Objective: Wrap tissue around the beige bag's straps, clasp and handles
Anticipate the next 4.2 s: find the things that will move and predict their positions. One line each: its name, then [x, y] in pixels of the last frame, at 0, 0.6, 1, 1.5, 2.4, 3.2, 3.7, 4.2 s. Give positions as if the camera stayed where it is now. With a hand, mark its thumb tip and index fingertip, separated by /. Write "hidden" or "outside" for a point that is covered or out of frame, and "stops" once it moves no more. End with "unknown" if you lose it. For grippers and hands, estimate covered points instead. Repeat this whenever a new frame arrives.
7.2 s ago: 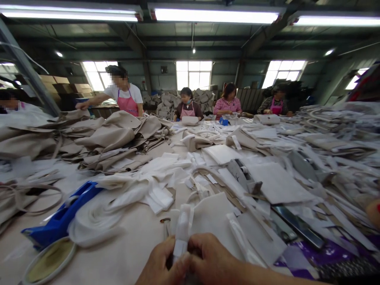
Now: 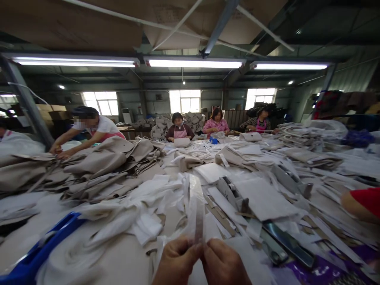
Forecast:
tissue-wrapped beige strap: [197, 218] [197, 221] [195, 220] [191, 222] [192, 225] [192, 230] stops
right hand: [205, 253]/[202, 265] [200, 258]/[203, 267] [201, 256]/[203, 269] [198, 256]/[199, 265] [202, 257]/[198, 266] [202, 257]/[199, 263] [198, 250]/[200, 255] unknown

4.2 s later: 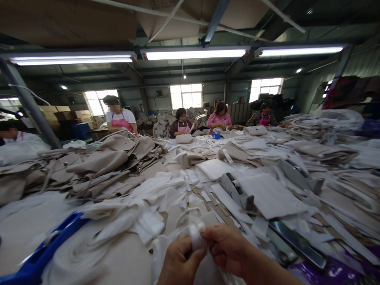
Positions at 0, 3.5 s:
beige bag: [199, 257] [176, 277]
tissue-wrapped beige strap: [196, 234] [220, 284]
left hand: [206, 248]/[205, 253] outside

